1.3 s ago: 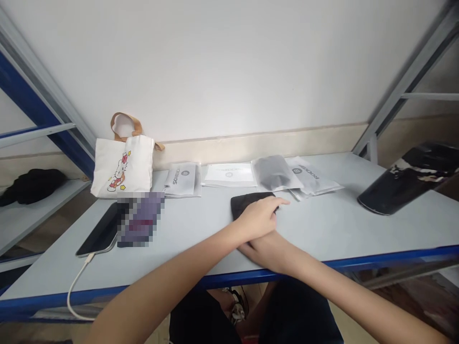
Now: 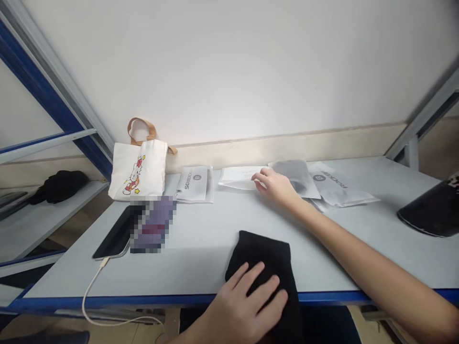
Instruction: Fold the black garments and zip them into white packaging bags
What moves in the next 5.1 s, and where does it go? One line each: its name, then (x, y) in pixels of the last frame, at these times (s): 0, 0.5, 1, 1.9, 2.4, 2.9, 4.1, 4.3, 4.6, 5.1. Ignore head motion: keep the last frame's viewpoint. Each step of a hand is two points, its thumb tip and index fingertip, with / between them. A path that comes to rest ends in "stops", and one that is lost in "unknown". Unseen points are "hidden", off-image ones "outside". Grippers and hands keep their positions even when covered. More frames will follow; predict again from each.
black garment: (263, 272) (250, 212) (244, 213) (240, 219) (239, 222) (246, 198) (242, 197) (252, 192) (251, 190) (240, 185)
white zip packaging bag: (244, 178) (237, 182) (249, 178) (228, 206) (225, 206) (238, 192) (232, 192) (239, 191) (242, 192) (233, 187)
left hand: (272, 310)/(284, 294) (247, 220)/(262, 217) (241, 219)/(256, 216) unknown
right hand: (259, 182)/(253, 182) (256, 186)/(247, 186) (252, 188)/(246, 190) (233, 214)/(226, 221) (246, 228)/(224, 209) (267, 195)/(247, 186) (241, 205)/(234, 185) (234, 209)/(231, 205) (235, 206)/(234, 205) (245, 191)/(245, 191)

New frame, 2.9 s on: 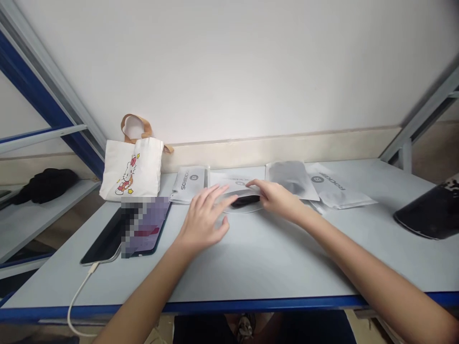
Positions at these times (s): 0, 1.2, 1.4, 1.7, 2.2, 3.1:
black garment: (245, 200) (241, 199) (251, 194) (250, 192) (239, 186) (236, 189)
left hand: (222, 217)/(237, 200) (223, 206)/(227, 206) (223, 206)/(228, 205) (223, 206)/(227, 206) (220, 204)/(225, 203) (230, 214)/(237, 212)
right hand: (266, 196)/(246, 187) (240, 208)/(233, 186) (232, 211)/(229, 208) (234, 208)/(232, 207) (244, 193)/(244, 193) (253, 178)/(245, 195)

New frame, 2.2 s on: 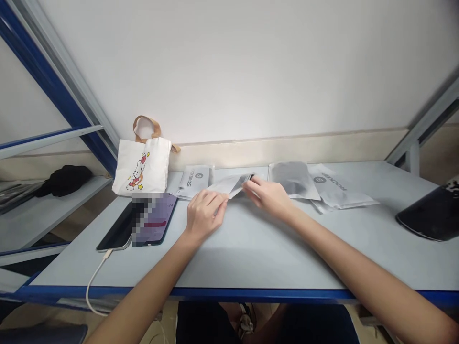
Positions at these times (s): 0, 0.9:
left hand: (224, 200)/(229, 198) (233, 209)/(240, 207)
right hand: (247, 190)/(247, 190) (256, 176)/(248, 192)

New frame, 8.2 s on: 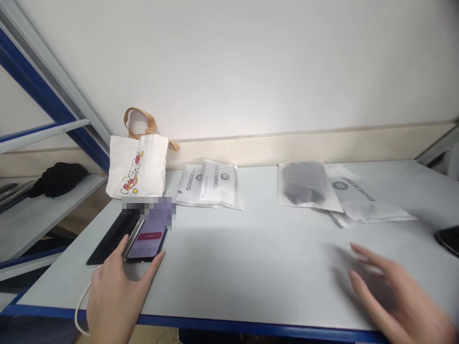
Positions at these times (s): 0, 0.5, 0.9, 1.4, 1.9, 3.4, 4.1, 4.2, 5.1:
black garment: (305, 183) (307, 181) (277, 205) (257, 216) (263, 220) (254, 224) (234, 200) (215, 177) (246, 214)
white zip packaging bag: (308, 186) (306, 186) (282, 202) (262, 209) (283, 214) (265, 229) (307, 213) (292, 207) (292, 188)
left hand: (160, 251)/(125, 237) (172, 257)/(155, 231) (244, 205)/(236, 188) (242, 215)/(235, 215) (246, 222)/(250, 223) (254, 230)/(254, 218) (205, 203)/(206, 189) (191, 191)/(191, 174) (226, 202)/(233, 195)
right hand: (353, 280)/(351, 244) (318, 199)/(304, 193) (317, 191)/(306, 187) (261, 208)/(252, 199) (260, 227)/(251, 220) (300, 209)/(293, 198) (347, 187)/(345, 175) (351, 181)/(351, 168) (314, 184)/(305, 178)

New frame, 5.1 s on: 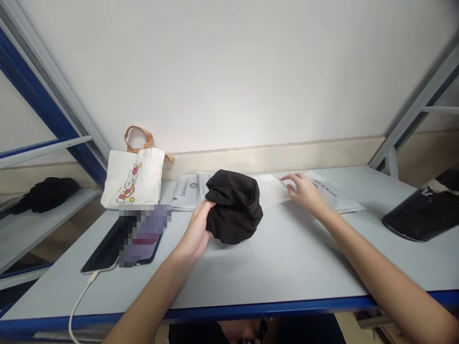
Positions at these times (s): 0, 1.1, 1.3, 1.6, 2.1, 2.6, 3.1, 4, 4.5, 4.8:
black garment: (233, 206) (285, 246) (279, 248) (292, 250) (281, 251) (284, 249) (259, 239) (254, 247) (270, 253) (273, 253)
white zip packaging bag: (271, 188) (245, 213) stops
left hand: (216, 198)/(222, 194) (253, 257)/(272, 247) (243, 301)/(260, 305) (255, 246)/(259, 219) (205, 223)/(207, 220) (230, 211)/(231, 205) (184, 202)/(194, 201) (191, 223)/(190, 218) (256, 231)/(255, 208) (248, 226)/(247, 211)
right hand: (289, 184)/(282, 180) (307, 231)/(292, 219) (309, 214)/(298, 204) (278, 262)/(267, 232) (331, 276)/(296, 237) (318, 210)/(318, 208) unknown

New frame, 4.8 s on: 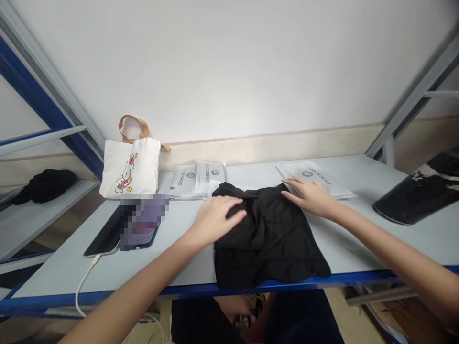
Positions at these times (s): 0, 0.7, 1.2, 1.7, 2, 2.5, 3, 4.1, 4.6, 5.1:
black garment: (265, 235) (262, 229) (265, 239) (266, 238) (259, 236) (257, 228) (245, 220) (277, 219) (288, 214) (293, 219)
left hand: (242, 211)/(242, 198) (216, 188)/(218, 173) (213, 220)/(225, 202) (227, 231)/(243, 217) (233, 284)/(240, 241) (214, 231)/(216, 221) (217, 215)/(207, 197) (313, 199)/(303, 181) (298, 222)/(282, 191) (313, 231)/(307, 206)
right hand: (285, 192)/(281, 183) (295, 186)/(286, 185) (309, 209)/(299, 209) (301, 218)/(292, 214) (306, 260)/(288, 231) (312, 233)/(308, 238) (267, 215)/(261, 197) (246, 235)/(246, 213) (247, 233)/(242, 207) unknown

